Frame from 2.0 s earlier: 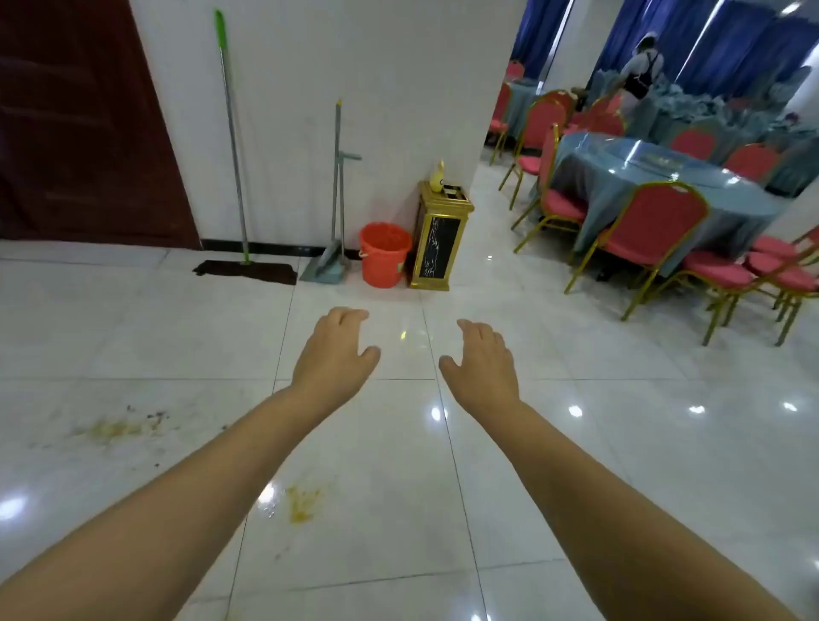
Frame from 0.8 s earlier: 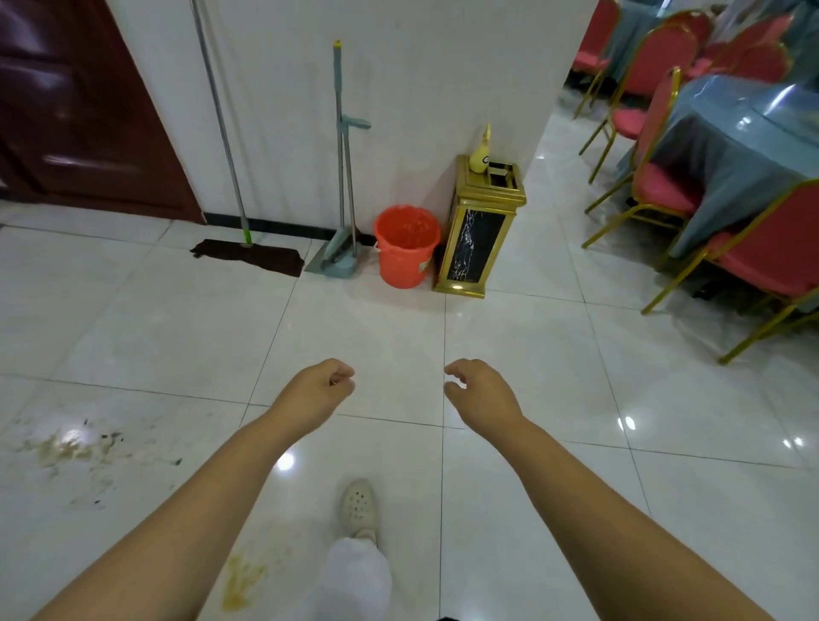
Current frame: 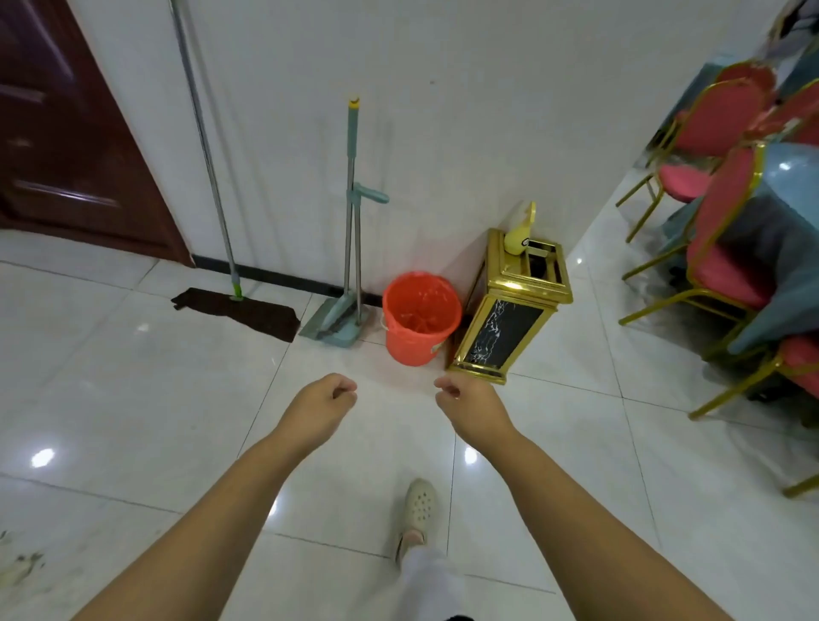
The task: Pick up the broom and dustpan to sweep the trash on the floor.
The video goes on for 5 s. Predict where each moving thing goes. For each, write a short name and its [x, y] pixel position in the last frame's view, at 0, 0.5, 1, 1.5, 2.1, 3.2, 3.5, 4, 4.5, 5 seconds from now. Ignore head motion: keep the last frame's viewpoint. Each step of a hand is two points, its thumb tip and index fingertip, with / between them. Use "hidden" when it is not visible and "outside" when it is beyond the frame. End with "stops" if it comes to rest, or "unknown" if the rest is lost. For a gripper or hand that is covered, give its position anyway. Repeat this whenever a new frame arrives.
teal broom with yellow-tipped handle: [349, 230] [349, 230] [349, 230] [349, 230] [336, 231] [322, 257] [300, 278] [237, 311] [172, 328] [168, 344]
teal long-handled dustpan: [339, 324] [339, 324] [339, 324] [339, 324] [349, 197] [362, 228] [326, 253] [236, 308] [164, 356] [211, 369]
left hand: [352, 392]/[355, 384] [394, 253]/[393, 254] [394, 209]/[396, 208] [377, 183]/[378, 186] [371, 184]/[366, 189] [368, 210]/[367, 221] [340, 229]/[346, 239] [253, 262]/[269, 271] [181, 289]/[212, 299] [145, 367]/[172, 375]
right hand: [441, 393]/[435, 381] [450, 248]/[442, 245] [439, 206]/[433, 208] [413, 169]/[409, 173] [404, 172]/[398, 177] [359, 169]/[363, 182] [330, 187]/[342, 205] [259, 221]/[260, 239] [207, 252]/[202, 268] [187, 288]/[192, 285]

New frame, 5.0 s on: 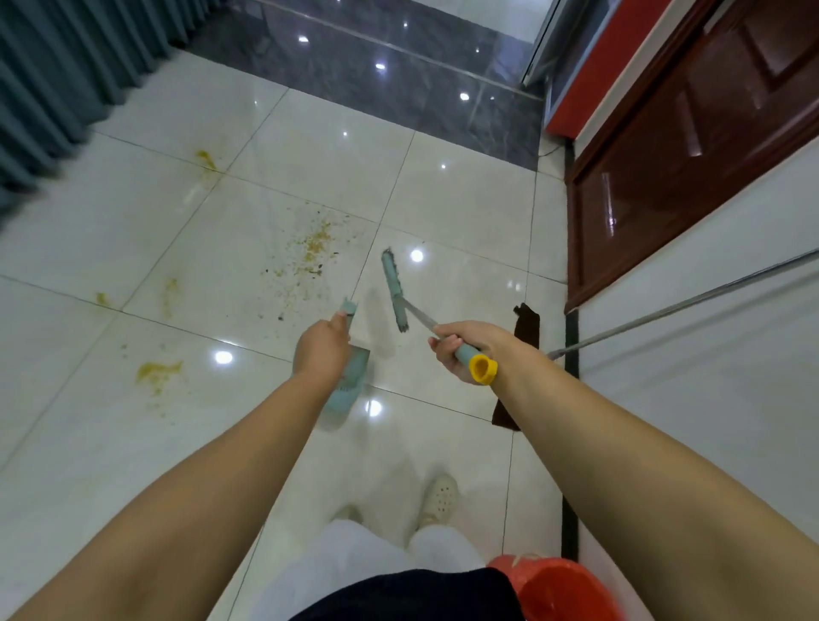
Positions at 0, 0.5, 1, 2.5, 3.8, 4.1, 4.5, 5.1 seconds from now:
teal broom with yellow-tipped handle: [429, 323] [455, 336] [503, 334] [400, 242] [402, 205] [452, 207] [509, 206] [434, 170]
teal long-handled dustpan: [346, 375] [317, 360] [352, 316] [298, 256] [332, 246] [345, 234] [373, 218] [349, 190]
left hand: [337, 317]/[341, 340] [353, 279]/[352, 310] [392, 242]/[395, 268] [314, 145]/[319, 163] [379, 134]/[386, 157] [399, 128]/[407, 142] [410, 112]/[417, 129] [369, 72]/[376, 86]
right hand: [434, 335]/[435, 339] [481, 330]/[476, 329] [520, 309]/[520, 309] [402, 210]/[405, 208] [423, 176]/[425, 171] [467, 177]/[471, 173] [511, 175]/[518, 167] [434, 136]/[438, 129]

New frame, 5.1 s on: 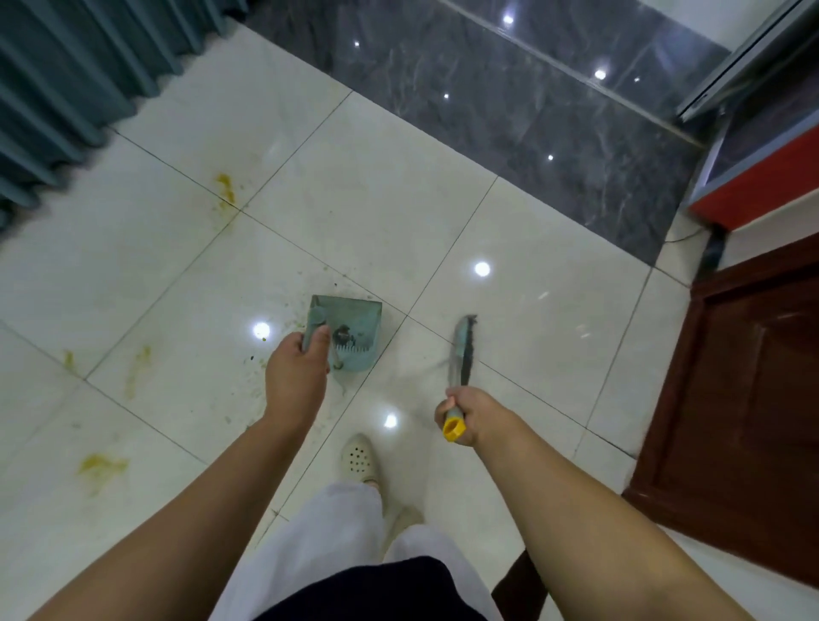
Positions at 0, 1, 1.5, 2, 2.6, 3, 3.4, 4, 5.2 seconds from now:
teal broom with yellow-tipped handle: [457, 374] [524, 248] [516, 231] [459, 229] [559, 192] [522, 177] [441, 179] [491, 94] [425, 165]
teal long-handled dustpan: [343, 333] [388, 250] [426, 225] [406, 213] [415, 164] [398, 127] [366, 107] [367, 72] [342, 175]
left hand: [320, 324]/[325, 353] [362, 241]/[370, 272] [395, 228]/[407, 250] [374, 208]/[394, 228] [385, 152]/[400, 181] [370, 115]/[383, 143] [341, 94]/[357, 122] [349, 62]/[369, 90] [334, 187]/[357, 208]
right hand: [441, 397]/[448, 396] [500, 269]/[505, 263] [502, 258]/[508, 249] [460, 248]/[461, 248] [547, 211]/[553, 203] [522, 193]/[522, 190] [446, 199]/[448, 204] [495, 109]/[498, 110] [436, 192]/[437, 188]

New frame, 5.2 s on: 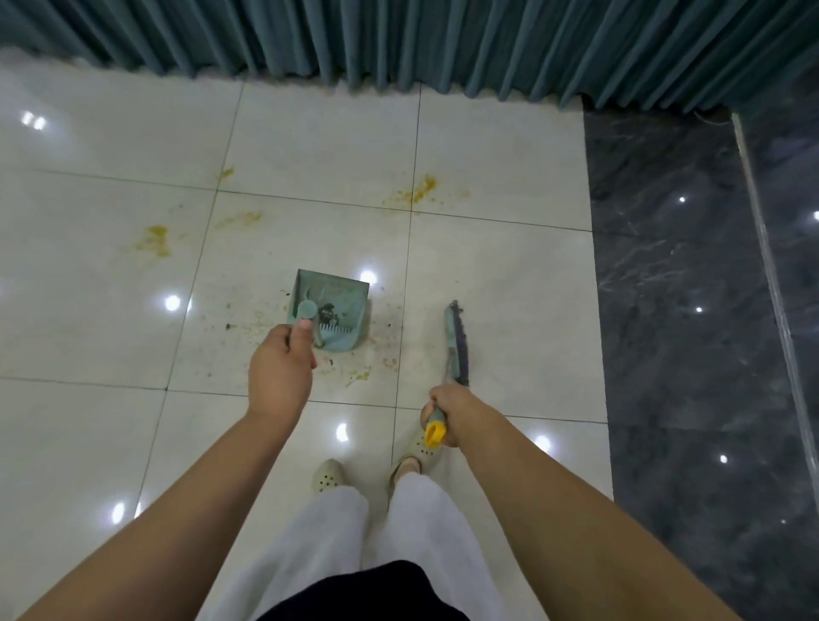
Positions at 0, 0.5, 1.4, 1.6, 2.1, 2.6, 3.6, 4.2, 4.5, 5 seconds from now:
teal broom with yellow-tipped handle: [449, 374] [307, 391] [416, 338] [481, 308] [474, 279] [416, 271] [486, 221] [332, 282] [273, 310] [270, 255]
teal long-handled dustpan: [329, 310] [186, 367] [248, 315] [309, 285] [361, 242] [333, 222] [371, 195] [217, 257] [111, 300] [52, 306]
yellow-brown food scraps: [352, 362] [326, 340] [326, 359] [326, 359] [326, 359] [326, 359] [326, 359] [308, 330] [270, 331] [156, 315]
left hand: [299, 313]/[310, 342] [147, 369]/[175, 393] [223, 308]/[241, 335] [273, 276]/[289, 303] [318, 234]/[331, 259] [312, 208]/[325, 242] [338, 192]/[349, 220] [184, 253]/[209, 282] [74, 292]/[112, 322] outside/[38, 346]
right hand: [429, 402]/[427, 402] [289, 421]/[286, 420] [423, 358]/[425, 361] [484, 325]/[484, 326] [466, 300]/[468, 302] [425, 294]/[428, 297] [491, 237]/[497, 235] [345, 306]/[347, 310] [294, 333]/[296, 338] [284, 271]/[285, 271]

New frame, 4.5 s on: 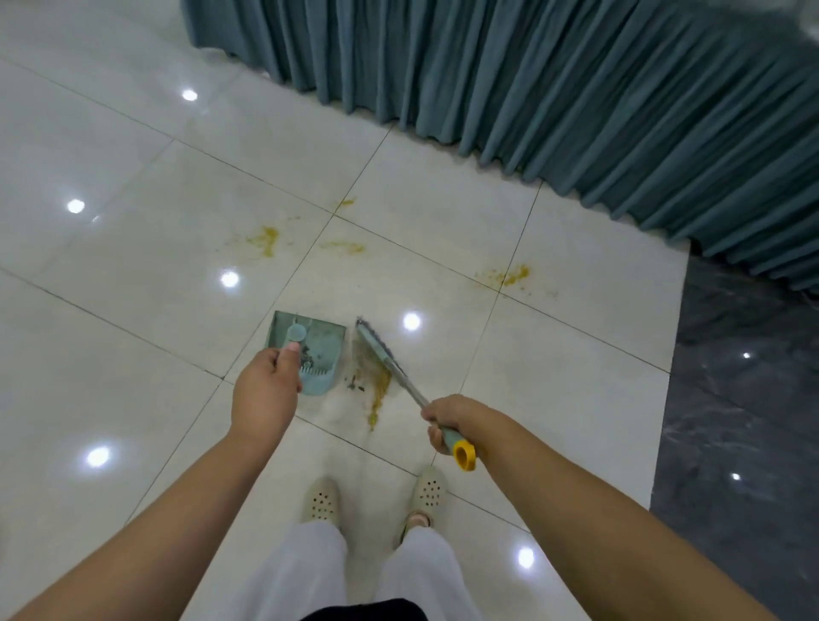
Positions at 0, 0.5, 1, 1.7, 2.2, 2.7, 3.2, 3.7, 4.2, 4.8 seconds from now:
teal broom with yellow-tipped handle: [413, 391] [421, 333] [346, 374] [372, 417] [450, 477] [416, 531] [384, 542] [267, 501] [167, 487] outside
teal long-handled dustpan: [308, 351] [255, 336] [224, 340] [227, 358] [269, 444] [266, 521] [197, 537] [49, 485] outside outside
yellow-brown food scraps: [377, 391] [333, 373] [312, 382] [325, 407] [360, 385] [360, 385] [360, 385] [360, 385] [161, 436] [155, 426]
left hand: [288, 338]/[299, 368] [216, 338]/[229, 366] [205, 328]/[220, 354] [205, 355]/[220, 383] [235, 445]/[251, 467] [224, 522]/[241, 540] [166, 534]/[187, 563] [16, 482]/[34, 515] outside outside
right hand: [425, 420]/[428, 427] [428, 353]/[431, 354] [359, 400]/[360, 408] [387, 451]/[389, 442] [463, 520]/[460, 514] [413, 569]/[415, 569] [391, 581]/[390, 583] [271, 525]/[268, 530] [167, 517]/[160, 525] [1, 515]/outside

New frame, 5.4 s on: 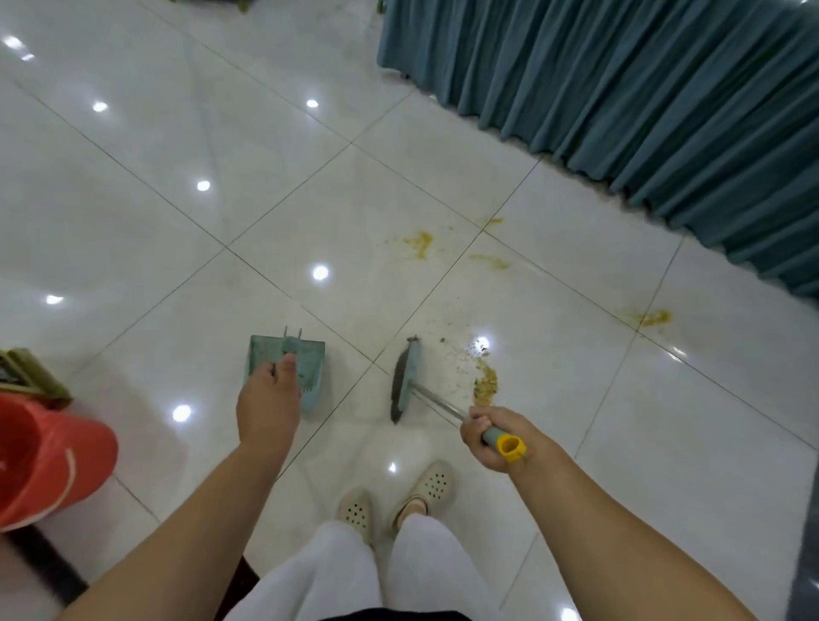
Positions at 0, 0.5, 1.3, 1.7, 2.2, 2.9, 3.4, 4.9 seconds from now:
teal broom with yellow-tipped handle: [444, 405] [513, 418] [434, 443] [456, 444] [362, 392] [443, 274] [531, 301] [556, 263]
teal long-handled dustpan: [288, 366] [362, 349] [272, 372] [271, 397] [263, 365] [313, 262] [414, 225] [489, 142]
yellow-brown food scraps: [485, 384] [492, 390] [483, 387] [483, 387] [483, 387] [483, 387] [483, 387] [493, 367]
left hand: [282, 351]/[293, 385] [333, 330]/[339, 362] [255, 350]/[265, 381] [238, 369]/[251, 398] [224, 344]/[242, 372] [298, 237]/[305, 269] [390, 197]/[392, 229] [495, 122]/[481, 146]
right hand: [466, 411]/[471, 414] [534, 429]/[536, 433] [460, 451]/[462, 456] [482, 453]/[481, 458] [383, 397]/[385, 403] [462, 280]/[462, 282] [548, 311]/[549, 312] [569, 277]/[566, 275]

